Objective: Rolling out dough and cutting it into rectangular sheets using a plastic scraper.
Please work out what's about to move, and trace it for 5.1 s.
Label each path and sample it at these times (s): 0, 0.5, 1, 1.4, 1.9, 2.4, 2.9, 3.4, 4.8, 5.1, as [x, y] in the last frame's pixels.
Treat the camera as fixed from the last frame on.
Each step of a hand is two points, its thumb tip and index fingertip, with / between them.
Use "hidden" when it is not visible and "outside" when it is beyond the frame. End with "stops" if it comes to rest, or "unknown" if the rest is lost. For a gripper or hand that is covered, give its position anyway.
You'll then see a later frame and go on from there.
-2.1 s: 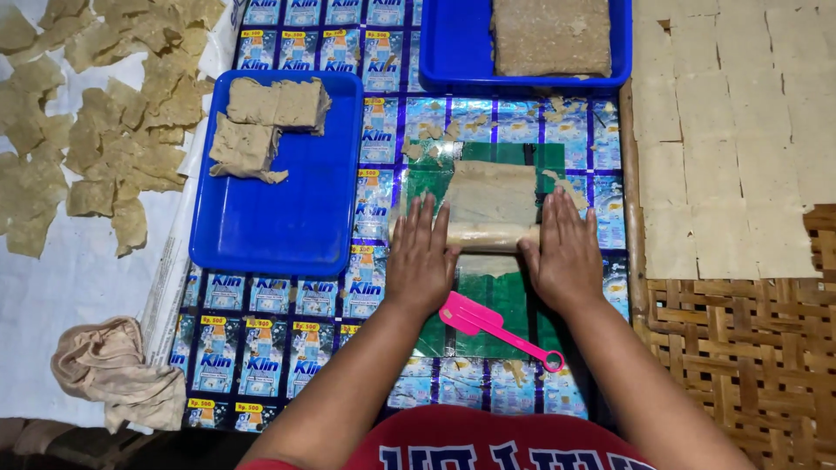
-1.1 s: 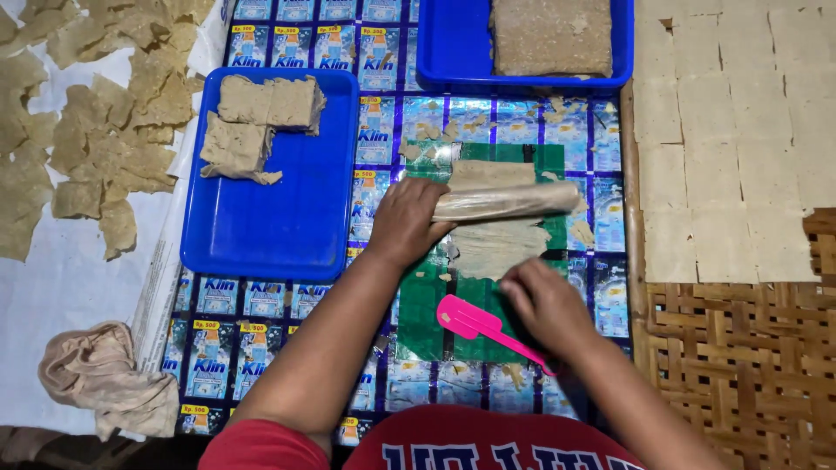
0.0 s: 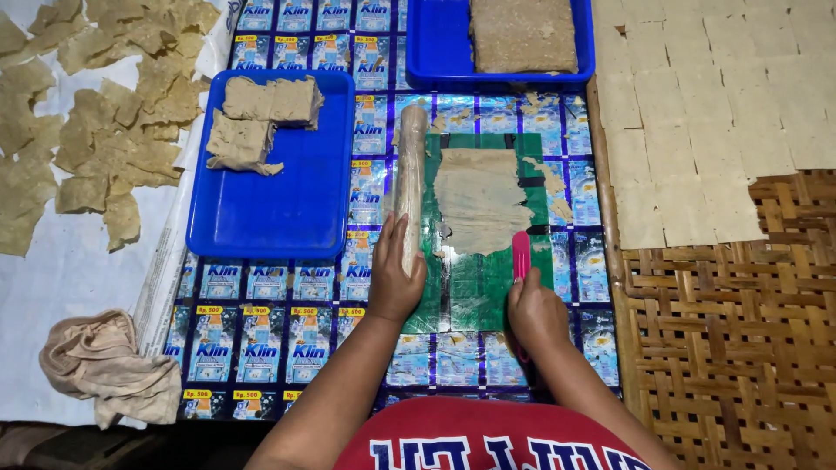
pink plastic scraper: [521, 268] [520, 241] [519, 204] [480, 236] [459, 254] [457, 228] [480, 195] [570, 187] [571, 206] [573, 221]
right hand: [516, 281]/[529, 281] [515, 251]/[526, 253] [515, 209]/[526, 211] [478, 241]/[492, 237] [454, 266]/[466, 264] [453, 238]/[465, 236] [483, 205]/[493, 202] [568, 199]/[575, 191] [573, 211]/[575, 207] [578, 223]/[576, 220]

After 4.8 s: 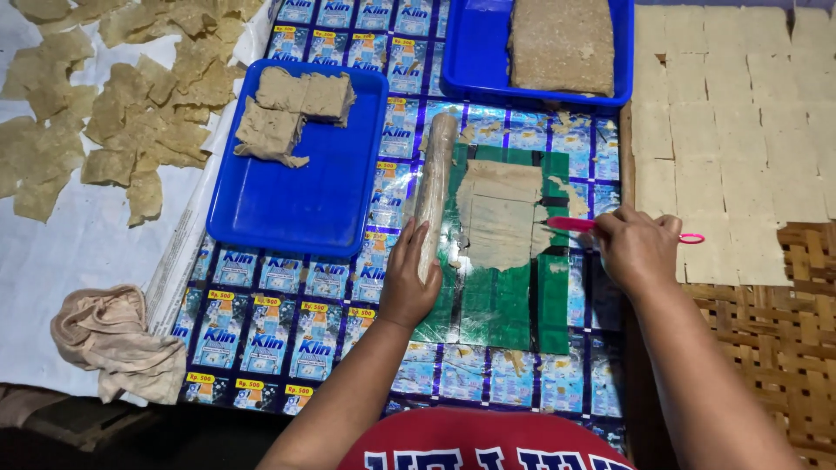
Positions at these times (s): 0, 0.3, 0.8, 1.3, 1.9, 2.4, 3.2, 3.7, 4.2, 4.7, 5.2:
pink plastic scraper: [592, 227] [592, 242] [556, 238] [509, 238] [541, 259] [560, 228] [484, 288] [556, 279] [564, 235] [553, 260] [571, 272]
cut rectangular dough piece: hidden hidden hidden hidden [505, 219] [505, 219] [505, 219] [505, 219] [513, 205] [507, 209] [632, 310]
ragged dough trimming: hidden hidden hidden hidden [498, 255] [498, 255] [474, 254] [468, 260] [462, 266] stops
left hand: [435, 263]/[425, 223] [436, 262]/[426, 223] [436, 261]/[427, 223] [436, 262]/[426, 224] [436, 262]/[425, 224] [438, 262]/[427, 224] [439, 260]/[427, 224] [510, 266]/[492, 220] [514, 212]/[511, 200] [498, 198]/[504, 193] [594, 278]/[603, 283]
right hand: [594, 232]/[596, 228] [598, 245]/[596, 241] [556, 245]/[559, 240] [503, 245]/[511, 242] [539, 267]/[549, 272] [559, 236]/[568, 242] [503, 319]/[480, 280] [579, 308]/[559, 273] [578, 252]/[558, 236] [562, 258]/[547, 246] [684, 315]/[647, 300]

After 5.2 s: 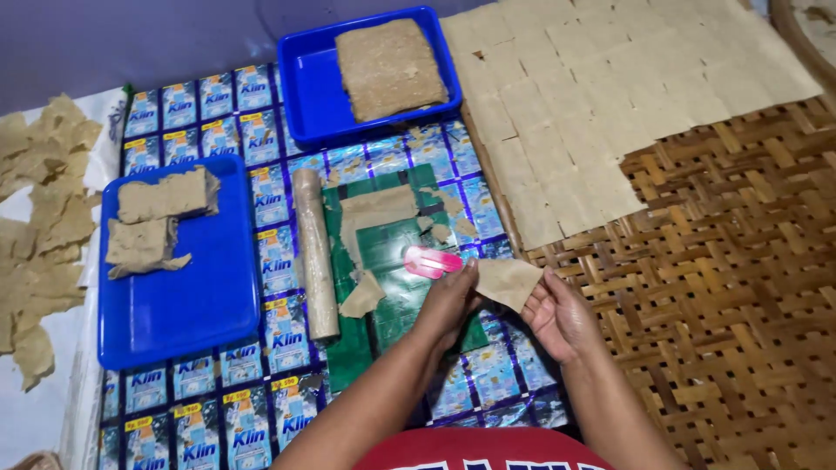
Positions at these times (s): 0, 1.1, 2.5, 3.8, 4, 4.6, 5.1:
wooden rolling pin: [315, 253] [315, 253] [297, 238] [295, 242] stops
pink plastic scraper: [451, 268] [451, 268] [435, 282] [460, 260] [441, 235] [374, 234] [455, 214]
cut rectangular dough piece: [507, 281] [645, 171] [642, 181] stops
left hand: [469, 265]/[484, 266] [490, 295]/[476, 262] [335, 306]/[330, 284] [319, 314]/[318, 287] [321, 314]/[318, 286] [351, 240]/[334, 210] [384, 214]/[389, 203]
right hand: [551, 269]/[523, 267] [663, 184]/[664, 176] [468, 300]/[444, 279] [459, 288]/[462, 274] [450, 267]/[453, 251] [392, 256]/[394, 247] [464, 235]/[463, 235]

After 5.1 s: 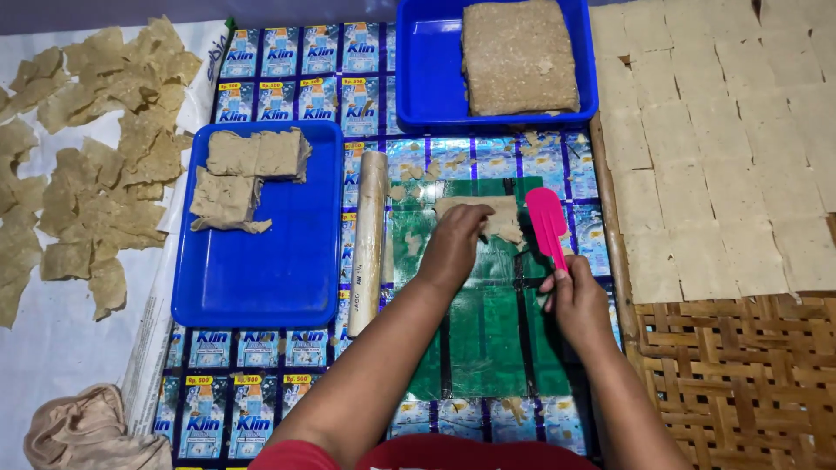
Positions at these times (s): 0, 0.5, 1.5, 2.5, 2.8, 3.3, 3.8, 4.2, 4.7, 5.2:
wooden rolling pin: [368, 243] [368, 243] [368, 243] [477, 265] [472, 233] [477, 240] [471, 247] [470, 238] [469, 232] [471, 252]
pink plastic scraper: [555, 244] [539, 197] [504, 249] [455, 370] stops
rolled sheet of dough: [486, 214] [486, 218] [505, 237] [468, 241] stops
left hand: [475, 228]/[483, 217] [450, 208]/[463, 187] [480, 265]/[468, 224] [438, 291]/[451, 249] [460, 247]/[461, 203] [436, 209]/[435, 167] [435, 232]/[428, 196] [430, 212]/[427, 175] [423, 201]/[420, 157] [435, 251]/[427, 219]
right hand: [559, 270]/[557, 268] [556, 200]/[553, 194] [523, 289]/[508, 247] [516, 233]/[519, 220] [513, 204]/[521, 213] [519, 210]/[512, 163] [507, 230]/[527, 190] [507, 212]/[509, 172] [501, 197]/[512, 153] [500, 252]/[527, 206]

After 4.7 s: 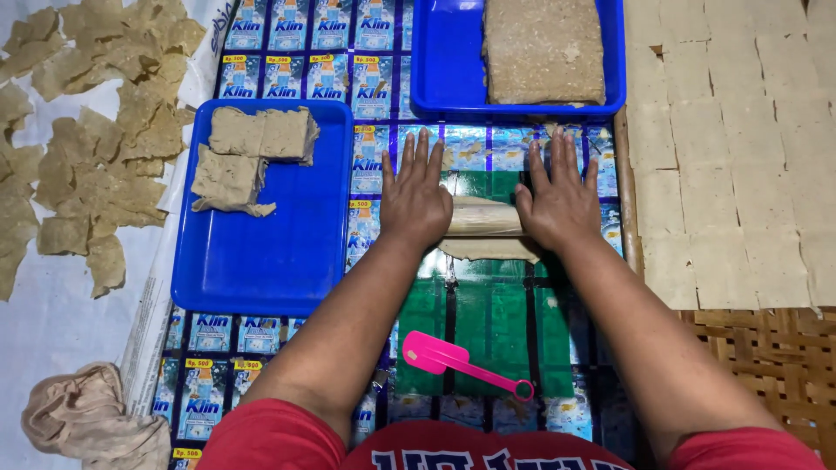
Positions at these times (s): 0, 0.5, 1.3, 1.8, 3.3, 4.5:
wooden rolling pin: [483, 221] [484, 242] [487, 219] [482, 246] [486, 208] [488, 290]
left hand: [438, 187]/[437, 141] [448, 240]/[440, 206] [446, 189]/[439, 159] [442, 247]/[438, 214] [444, 159]/[431, 117] [440, 328]/[433, 285]
right hand: [520, 187]/[535, 141] [515, 244]/[547, 198] [524, 194]/[541, 158] [522, 252]/[546, 209] [520, 160]/[538, 116] [519, 326]/[546, 278]

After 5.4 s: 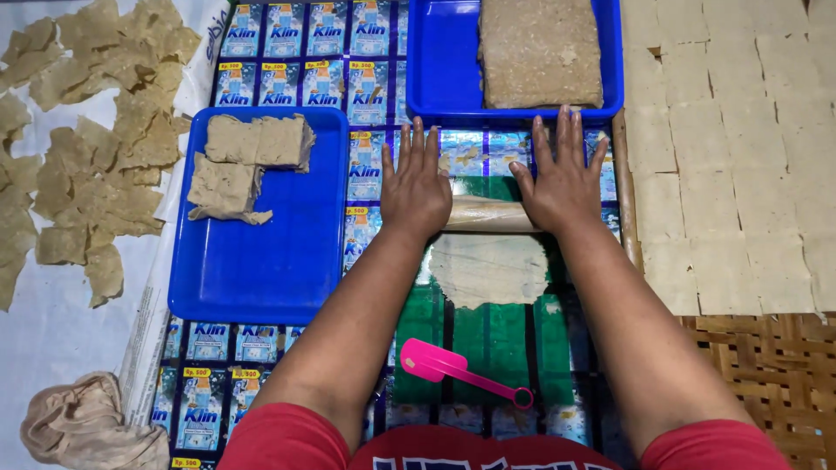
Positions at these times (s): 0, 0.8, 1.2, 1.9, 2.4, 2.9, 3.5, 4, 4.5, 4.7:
wooden rolling pin: [489, 215] [488, 286] [500, 308] [390, 247] [387, 247] [387, 245] [389, 243] [384, 246] stops
pink plastic scraper: [460, 372] [460, 372] [460, 372] [534, 348] [535, 326] [534, 295] [535, 247] [473, 314] [466, 303] [464, 286]
left hand: [442, 176]/[430, 129] [445, 313]/[440, 273] [459, 324]/[449, 288] [407, 313]/[376, 282] [406, 315]/[380, 285] stops
right hand: [513, 166]/[537, 118] [518, 304]/[546, 257] [504, 359]/[517, 329] [525, 375]/[538, 374] [531, 345]/[545, 344] [529, 316]/[543, 313] [530, 266]/[542, 264] [465, 335]/[480, 329] [458, 323]/[472, 318] [457, 304]/[471, 303]

